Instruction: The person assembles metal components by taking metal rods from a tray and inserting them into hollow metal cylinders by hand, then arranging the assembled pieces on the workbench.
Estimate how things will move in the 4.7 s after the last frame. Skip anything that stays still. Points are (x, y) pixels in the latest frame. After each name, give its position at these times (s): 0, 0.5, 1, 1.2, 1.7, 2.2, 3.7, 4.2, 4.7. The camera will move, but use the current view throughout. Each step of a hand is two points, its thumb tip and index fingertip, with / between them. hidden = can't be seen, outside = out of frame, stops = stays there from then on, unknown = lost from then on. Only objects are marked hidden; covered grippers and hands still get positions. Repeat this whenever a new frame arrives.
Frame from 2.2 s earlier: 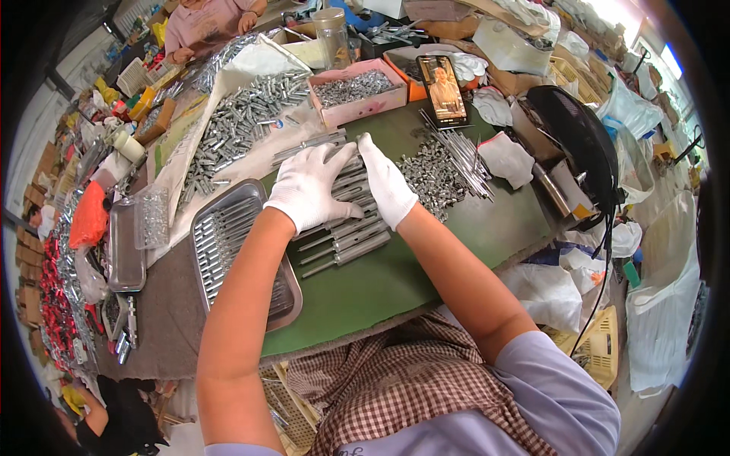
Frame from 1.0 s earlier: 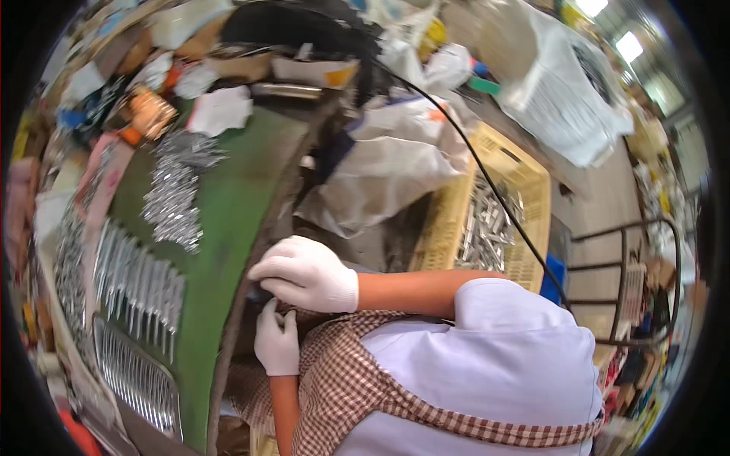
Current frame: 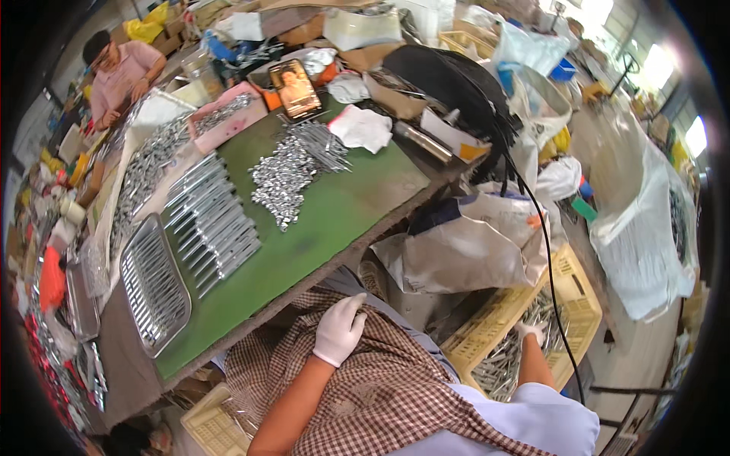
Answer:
bunch of hollow metal cylinders: hidden hidden (541, 321) (546, 315) (568, 309) (470, 305) (266, 350) (217, 387) (213, 387)
hollow metal cylinder: hidden hidden hidden hidden hidden hidden (310, 346) (268, 386) (251, 391)
left hand: (363, 315)/(361, 296) (358, 314)/(356, 296) (363, 313)/(362, 294) (365, 311)/(364, 292) (376, 310)/(382, 292) (426, 343)/(419, 294) (243, 344)/(240, 323) (170, 365)/(181, 352) (181, 370)/(185, 332)
right hand: (516, 325)/(547, 323) (522, 332)/(551, 317) (536, 337)/(549, 323) (543, 325)/(551, 318) (570, 314)/(567, 317) (474, 328)/(466, 295) (308, 369)/(305, 345) (257, 398)/(245, 376) (251, 418)/(231, 395)

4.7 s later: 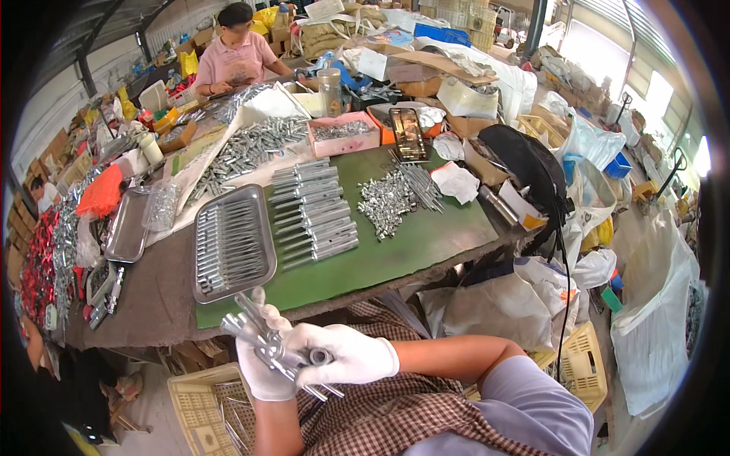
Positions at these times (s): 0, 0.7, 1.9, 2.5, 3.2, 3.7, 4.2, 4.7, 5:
bunch of hollow metal cylinders: (271, 344) (233, 361) (365, 352) (368, 356) (363, 359) (368, 360) (346, 356) (359, 301) (431, 228)
hollow metal cylinder: (315, 357) (322, 386) hidden hidden hidden hidden hidden hidden hidden
left hand: (243, 318)/(259, 289) (216, 329)/(223, 324) (360, 337)/(375, 317) (363, 349)/(379, 328) (360, 343)/(376, 324) (365, 342)/(382, 324) (316, 341)/(352, 325) (388, 314)/(354, 268) (444, 233)/(405, 179)
right hand: (302, 383)/(290, 356) (349, 373)/(346, 358) (536, 348)/(536, 344) (493, 404)/(493, 398) (546, 365)/(549, 366) (511, 376)/(513, 376) (331, 435)/(344, 419) (359, 340)/(366, 262) (411, 241)/(422, 184)

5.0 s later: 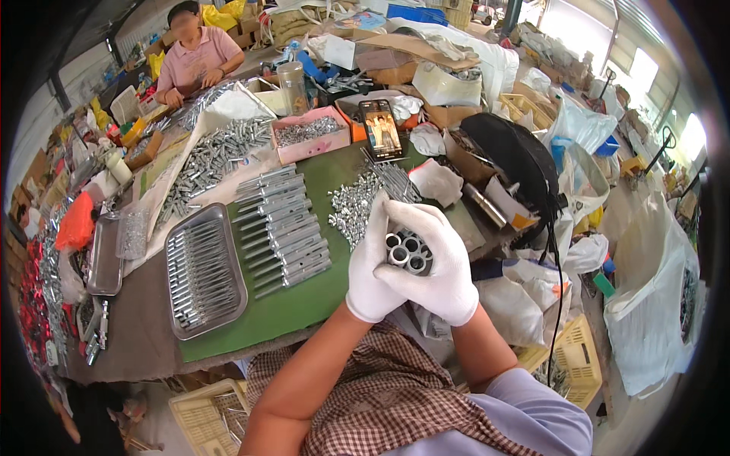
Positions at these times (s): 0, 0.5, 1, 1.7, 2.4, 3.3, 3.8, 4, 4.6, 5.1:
bunch of hollow metal cylinders: (406, 252) (409, 243) (252, 313) (246, 348) (261, 351) (255, 337) (254, 341) (244, 344) (257, 338) (266, 338)
metal rod with thick end: hidden hidden hidden (200, 307) (192, 304) (205, 306) (206, 293) hidden hidden hidden
metal rod with thick end: hidden hidden hidden hidden hidden hidden hidden (210, 294) (141, 247) (149, 288)
hollow metal cylinder: hidden hidden hidden (221, 337) (237, 340) (235, 315) (231, 332) (219, 335) (233, 326) (243, 324)
left hand: (422, 252)/(374, 194) (422, 259)/(375, 205) (246, 325)/(233, 304) (207, 345)/(221, 325) (260, 346)/(242, 328) (263, 345)/(216, 318) (234, 340)/(232, 324) (204, 338)/(225, 323) (249, 341)/(232, 320) (267, 341)/(235, 319)
right hand: (384, 270)/(392, 205) (415, 211)/(423, 204) (202, 262)/(193, 250) (198, 313)/(197, 301) (204, 314)/(176, 290) (217, 319)/(191, 299) (205, 302)/(201, 287) (208, 304)/(205, 289) (140, 261)/(120, 207) (154, 303)/(124, 238)

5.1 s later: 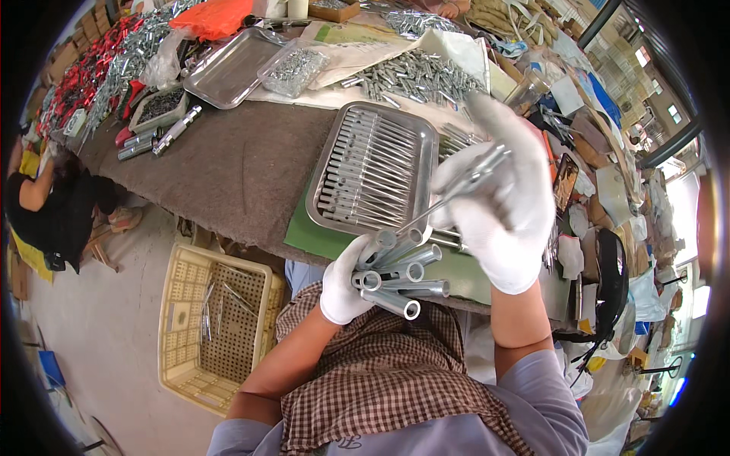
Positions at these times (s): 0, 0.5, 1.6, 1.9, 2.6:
bunch of hollow metal cylinders: (392, 276) (389, 282) (357, 272) (348, 265) (339, 264)
metal rod with thick end: (462, 186) (407, 214) hidden hidden hidden
hollow metal cylinder: (378, 247) (377, 251) (510, 192) (517, 183) (494, 233)
left hand: (391, 280)/(370, 236) (374, 263)/(374, 243) (361, 262)/(361, 257) (311, 241)/(333, 241) (358, 266)/(326, 224)
right hand: (454, 206)/(467, 104) (404, 230)/(395, 183) (540, 186)/(524, 164) (522, 179)/(530, 174) (503, 231)/(500, 218)

